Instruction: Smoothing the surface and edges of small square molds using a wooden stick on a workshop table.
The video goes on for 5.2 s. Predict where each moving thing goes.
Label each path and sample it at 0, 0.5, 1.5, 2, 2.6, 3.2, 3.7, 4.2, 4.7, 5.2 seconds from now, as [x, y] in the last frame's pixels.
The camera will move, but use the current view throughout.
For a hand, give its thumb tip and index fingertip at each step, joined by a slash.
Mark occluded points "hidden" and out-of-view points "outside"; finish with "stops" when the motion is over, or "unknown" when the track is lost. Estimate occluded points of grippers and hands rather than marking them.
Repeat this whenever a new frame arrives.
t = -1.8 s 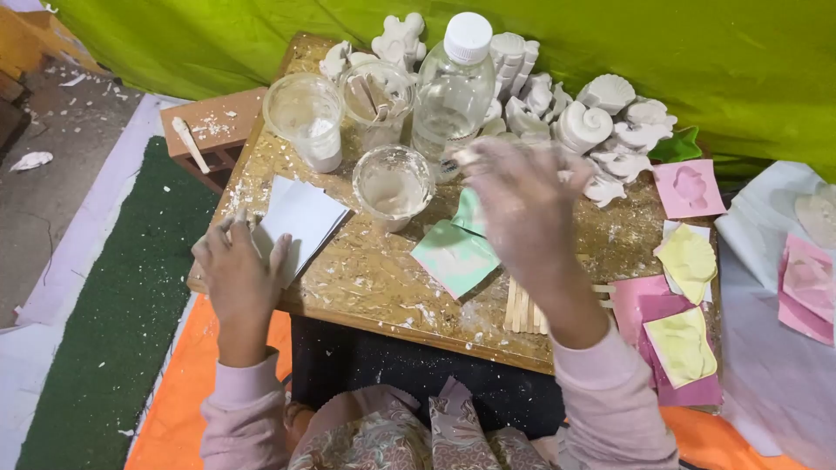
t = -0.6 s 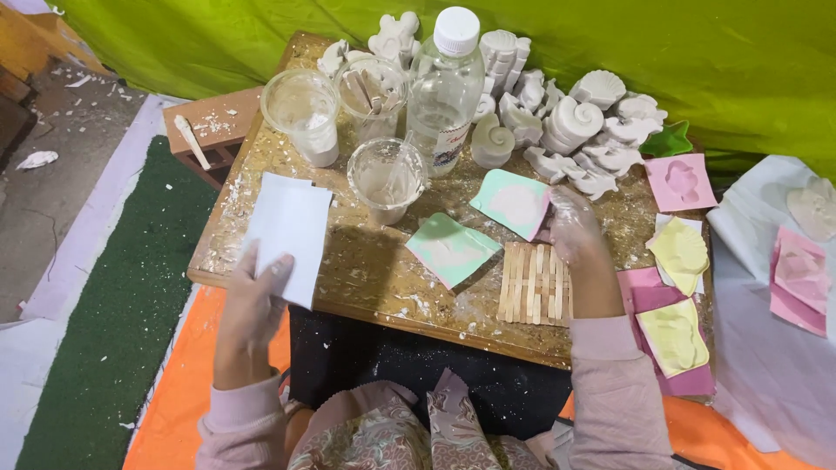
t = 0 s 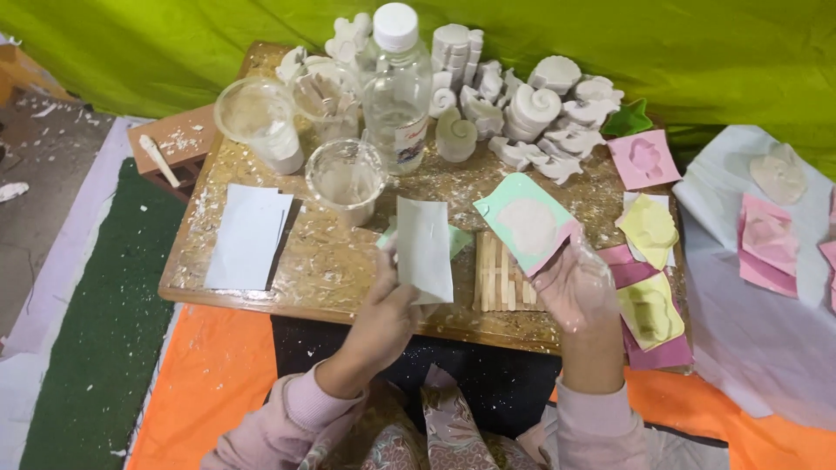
pale blue paper sheet: [425, 249] [490, 241] [503, 239] [507, 269] [511, 199] [496, 208] stops
green spiral shell mold: [526, 223] [528, 238] [506, 239] [510, 256] [514, 194] [503, 205] [494, 206] [494, 205] [503, 204] [503, 204]
left hand: [423, 289]/[414, 233] [494, 276]/[470, 227] [506, 275]/[512, 253] [510, 274]/[506, 262] [505, 194]/[495, 176] [496, 199]/[482, 171] [482, 206]/[473, 193] [475, 199]/[471, 194] [424, 250]/[440, 236] [333, 258]/[343, 254]
right hand: [583, 224]/[544, 210] [565, 267]/[543, 256] [491, 308]/[508, 255] [528, 240]/[519, 240] [544, 189]/[550, 184] [516, 206]/[534, 192] [515, 232]/[516, 221] [506, 231]/[509, 214] [487, 227]/[491, 203] [486, 227]/[486, 197]

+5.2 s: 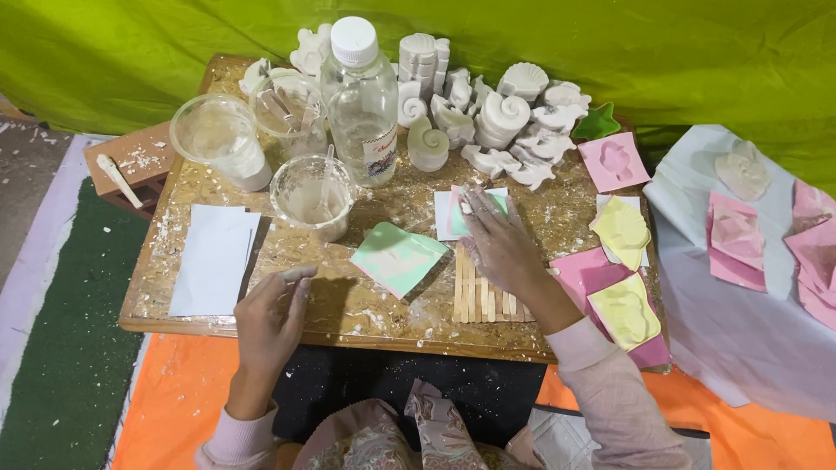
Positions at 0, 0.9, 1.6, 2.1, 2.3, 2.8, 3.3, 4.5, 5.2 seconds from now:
clear plastic cup of plaster mix: [312, 195] [312, 195] [312, 195] [312, 195] [312, 195] [312, 195] [312, 195] [311, 197] [286, 193]
left hand: [302, 277]/[312, 272] [313, 274]/[315, 279] [315, 276]/[317, 278] [312, 278]/[311, 290] [310, 282]/[314, 272] [313, 272]/[317, 269] [351, 252]/[354, 251] [342, 231]/[287, 200] [336, 237]/[255, 201]
right hand: [459, 236]/[459, 205] [471, 231]/[474, 201] [467, 231]/[470, 200] [488, 301]/[503, 277] [485, 312]/[500, 294] [479, 273]/[481, 285] [437, 241]/[435, 241] [309, 97]/[314, 105] [395, 107]/[391, 105]

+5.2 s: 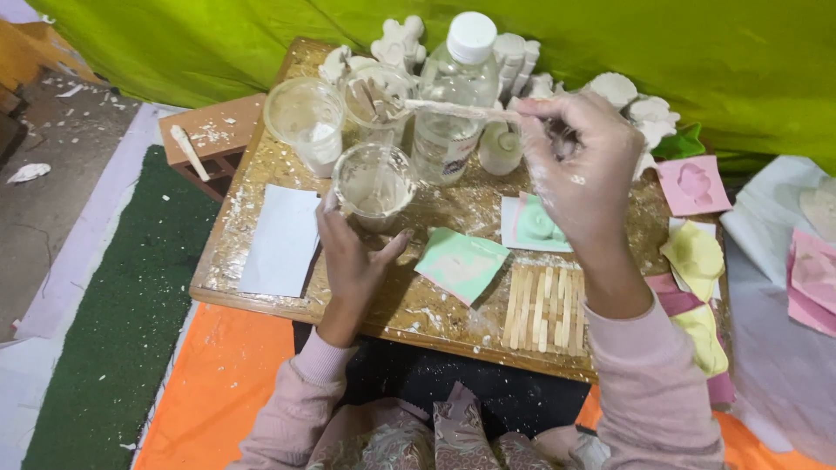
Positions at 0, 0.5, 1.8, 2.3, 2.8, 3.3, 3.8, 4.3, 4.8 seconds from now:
plaster-coated wooden stick: [464, 111] [502, 242] hidden hidden hidden hidden hidden hidden hidden
wooden craft stick: hidden hidden hidden hidden [404, 110] [450, 198] [534, 189] [566, 227] [564, 229]
wooden craft stick: hidden hidden hidden hidden [404, 104] [434, 188] [410, 217] [379, 160] [367, 115]
left hand: [410, 234]/[337, 189] [415, 252]/[422, 243] [368, 242]/[369, 236] [367, 241]/[369, 235] [393, 254]/[398, 239] [456, 203]/[454, 210] [400, 231]/[401, 266] [397, 210]/[407, 243] [353, 129]/[336, 134]
right hand: [523, 111]/[518, 109] [532, 283]/[521, 271] [393, 111]/[395, 123] [374, 64]/[389, 69] [484, 77]/[495, 91] [502, 236]/[502, 240] [543, 239]/[532, 230] [565, 277]/[557, 267] [573, 278]/[568, 269]

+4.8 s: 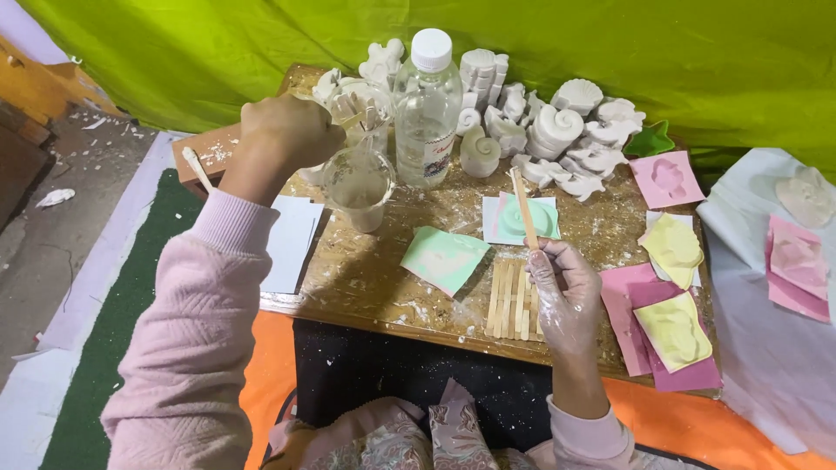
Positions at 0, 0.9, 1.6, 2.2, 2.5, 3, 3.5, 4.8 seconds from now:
wooden craft stick: [525, 213] [490, 261] [456, 264] [461, 254] [453, 258] [452, 253] [466, 264] [450, 270]
left hand: [334, 134]/[321, 141] [400, 260]/[398, 251] [403, 245]/[411, 242] [404, 248]/[410, 243] [403, 246]/[410, 243] [402, 247]/[411, 242] [402, 250]/[412, 242] [401, 259]/[407, 254]
right hand: [536, 258]/[532, 250] [499, 286]/[503, 284] [474, 291]/[473, 293] [479, 276]/[477, 284] [470, 280]/[469, 290] [472, 267]/[470, 277] [486, 285]/[484, 293] [453, 302]/[460, 298]

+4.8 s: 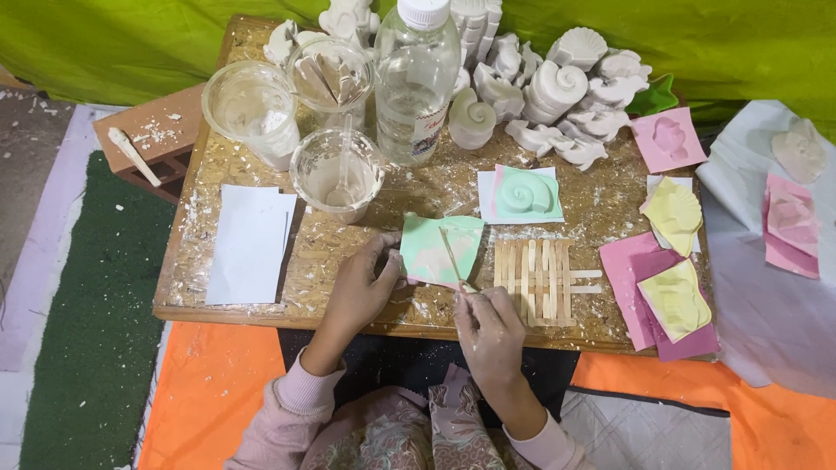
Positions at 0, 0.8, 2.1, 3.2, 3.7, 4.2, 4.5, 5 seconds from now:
wooden craft stick: [453, 261] [460, 258] [426, 256] [438, 264] [417, 265] [445, 236] [415, 135] [338, 88]
left hand: [399, 255]/[403, 246] [411, 252]/[412, 234] [397, 253]/[418, 239] [394, 253]/[415, 238] [393, 254]/[414, 243] [383, 264]/[398, 239] [348, 227]/[316, 218] [365, 219]/[278, 165]
right hand: [459, 296]/[466, 291] [474, 287]/[473, 294] [437, 292]/[438, 281] [444, 297]/[449, 287] [422, 300]/[427, 295] [462, 289]/[459, 273] [439, 188]/[441, 172] [371, 111]/[367, 107]

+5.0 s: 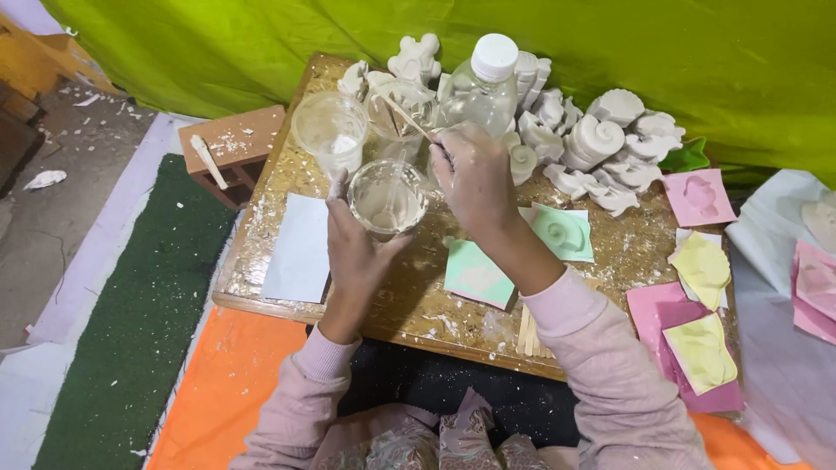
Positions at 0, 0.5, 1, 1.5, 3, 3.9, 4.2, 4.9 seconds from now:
wooden craft stick: [410, 121] [395, 123] [430, 154] [521, 186] [535, 277] [510, 275] [506, 271] [503, 275]
left hand: [412, 237]/[346, 180] [406, 239]/[346, 175] [410, 232]/[348, 177] [407, 254]/[343, 229] [452, 252]/[457, 222] stops
right hand: [435, 143]/[432, 139] [426, 155]/[428, 163] [470, 181]/[466, 195] [546, 223]/[549, 222] [556, 300]/[551, 300] [537, 299]/[536, 313] [532, 295]/[529, 303] [533, 296]/[526, 302]

